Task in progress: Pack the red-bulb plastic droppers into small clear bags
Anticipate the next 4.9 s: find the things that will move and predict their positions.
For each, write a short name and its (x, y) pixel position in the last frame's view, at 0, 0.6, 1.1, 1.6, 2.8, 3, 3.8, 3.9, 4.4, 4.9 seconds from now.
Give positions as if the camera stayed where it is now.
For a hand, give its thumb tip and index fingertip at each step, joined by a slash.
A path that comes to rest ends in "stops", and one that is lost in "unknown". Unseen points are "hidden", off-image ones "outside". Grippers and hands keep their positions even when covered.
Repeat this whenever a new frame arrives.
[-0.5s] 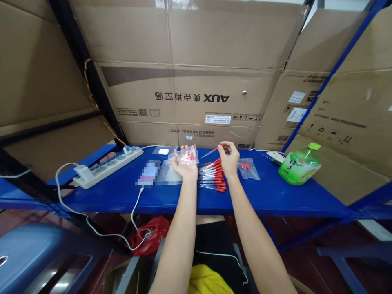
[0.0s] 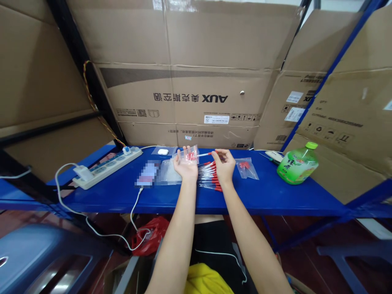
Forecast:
red-bulb plastic dropper: hidden hidden hidden hidden hidden hidden (212, 162) (212, 162) (217, 156) (211, 153)
left hand: (178, 154)/(180, 151) (186, 152)/(187, 149) (187, 152)/(188, 150) (187, 152)/(187, 149) (187, 152)/(186, 148) (185, 154)/(184, 150) (184, 154)/(183, 151) (184, 154)/(183, 150) (183, 154)/(182, 151) (186, 153)/(187, 148)
right hand: (214, 152)/(216, 152) (203, 155)/(208, 157) (199, 161)/(199, 162) (199, 165)/(198, 161) (199, 162)/(195, 158) (213, 154)/(209, 151) (216, 157)/(217, 160) (215, 157)/(217, 160) (220, 153)/(221, 157) (220, 152)/(220, 154)

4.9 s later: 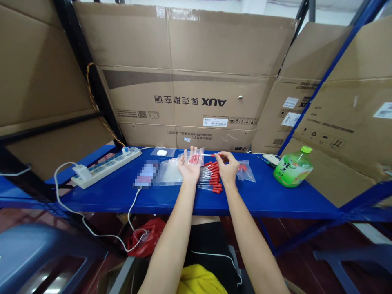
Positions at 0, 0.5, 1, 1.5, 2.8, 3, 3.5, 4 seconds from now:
small clear zip bag: (194, 157) (196, 157) (198, 158) (199, 158) (208, 165) (203, 167) (204, 173) (204, 176)
red-bulb plastic dropper: (209, 155) (211, 157) (201, 159) hidden hidden hidden hidden hidden
left hand: (185, 155)/(186, 150) (187, 155)/(188, 151) (190, 154)/(193, 149) (194, 155)/(197, 149) (202, 148)/(203, 152) (203, 149)/(201, 154) (204, 155)/(203, 158) (207, 160)/(203, 164)
right hand: (218, 154)/(218, 156) (218, 154)/(218, 155) (206, 160)/(204, 160) (209, 160)/(206, 161) (218, 150)/(221, 155) (214, 154)/(215, 156) (205, 158)/(208, 160) (204, 162)/(207, 165)

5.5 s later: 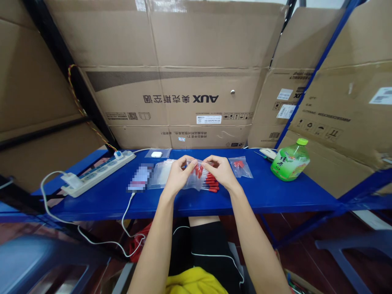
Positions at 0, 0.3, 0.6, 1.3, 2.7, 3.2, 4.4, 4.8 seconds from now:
small clear zip bag: (197, 174) (196, 174) (197, 173) (208, 167) (234, 163) stops
small clear zip bag: hidden hidden hidden hidden (175, 171) (207, 146) (203, 145) (205, 150)
left hand: (198, 161)/(198, 165) (198, 162)/(198, 166) (199, 161)/(198, 165) (211, 152)/(211, 154) (177, 153)/(179, 147) (205, 151)/(206, 149) (203, 151)/(204, 157) (202, 152)/(202, 157)
right hand: (202, 164)/(203, 167) (201, 164)/(202, 165) (204, 162)/(206, 165) (218, 154)/(215, 156) (222, 144)/(226, 142) (210, 142)/(213, 141) (204, 151)/(205, 154) (210, 147)/(210, 148)

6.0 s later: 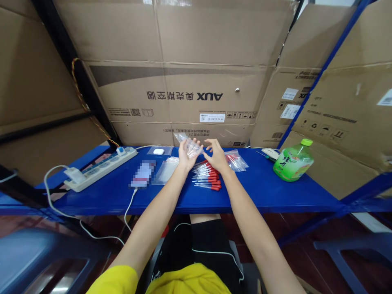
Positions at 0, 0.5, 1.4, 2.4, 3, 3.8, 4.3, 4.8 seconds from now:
small clear zip bag: (188, 145) (187, 148) (190, 151) (186, 151) (183, 152) (191, 151) stops
red-bulb plastic dropper: hidden (205, 162) (207, 150) (186, 153) (183, 153) hidden hidden hidden
red-bulb plastic dropper: hidden hidden hidden (205, 162) (207, 147) (199, 152) stops
left hand: (187, 139)/(190, 137) (181, 139)/(188, 138) (183, 144)/(191, 143) (185, 146)/(188, 145) (179, 146)/(181, 147) (194, 146)/(195, 145) (189, 146)/(193, 145) (195, 146)/(197, 145)
right hand: (205, 153)/(204, 142) (212, 158)/(216, 161) (217, 145)/(217, 146) (211, 154)/(212, 155) (217, 146)/(218, 145) (205, 153)/(205, 153) (206, 151)/(206, 149) (206, 152)/(203, 152)

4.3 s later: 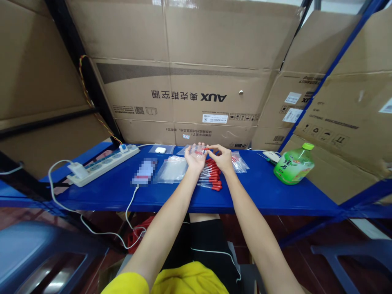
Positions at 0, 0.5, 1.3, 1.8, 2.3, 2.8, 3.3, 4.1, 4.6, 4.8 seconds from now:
red-bulb plastic dropper: hidden hidden (206, 161) (205, 158) (196, 152) hidden hidden hidden hidden hidden
red-bulb plastic dropper: hidden hidden hidden hidden hidden hidden (205, 163) (205, 153) (198, 151) hidden
left hand: (191, 146)/(195, 145) (197, 146)/(199, 145) (187, 147)/(188, 146) (183, 146)/(185, 145) (186, 145)/(187, 145) (198, 146)/(198, 142) (187, 147)/(187, 146) (188, 146)/(189, 145) (196, 147)/(195, 144) (199, 148)/(197, 143)
right hand: (208, 151)/(208, 149) (208, 152)/(205, 152) (212, 152)/(209, 159) (212, 154)/(212, 152) (205, 153)/(206, 151) (208, 154)/(210, 154) (212, 163)/(212, 164) (211, 153)/(212, 152) (204, 156)/(205, 155) (208, 155)/(211, 155)

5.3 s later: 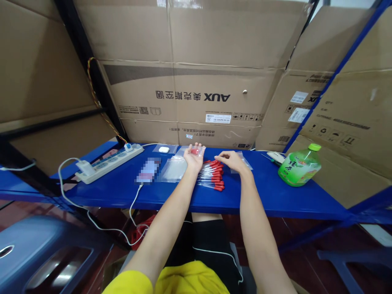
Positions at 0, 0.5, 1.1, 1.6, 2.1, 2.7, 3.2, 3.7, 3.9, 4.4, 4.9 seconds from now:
small clear zip bag: (191, 152) (190, 151) (193, 151) (191, 153) (194, 151) (199, 150) (203, 149) (203, 150) (204, 151) (213, 144) (214, 145)
red-bulb plastic dropper: (209, 163) (213, 154) (200, 153) hidden hidden hidden hidden hidden hidden hidden hidden
left hand: (193, 147)/(192, 146) (189, 146)/(190, 146) (196, 146)/(196, 145) (193, 148)/(193, 148) (195, 146)/(195, 144) (201, 147)/(202, 145) (207, 151)/(208, 144) (205, 148)/(212, 142) (205, 148)/(212, 142) (200, 142)/(205, 145) (205, 139)/(204, 138)
right hand: (215, 158)/(217, 161) (220, 154)/(224, 154) (210, 155)/(211, 154) (204, 166)/(204, 163) (211, 157)/(207, 154) (213, 153)/(211, 151) (215, 150)/(218, 147) (215, 150)/(219, 153) (216, 148)/(220, 151) (223, 135)/(225, 137) (221, 131)/(224, 132)

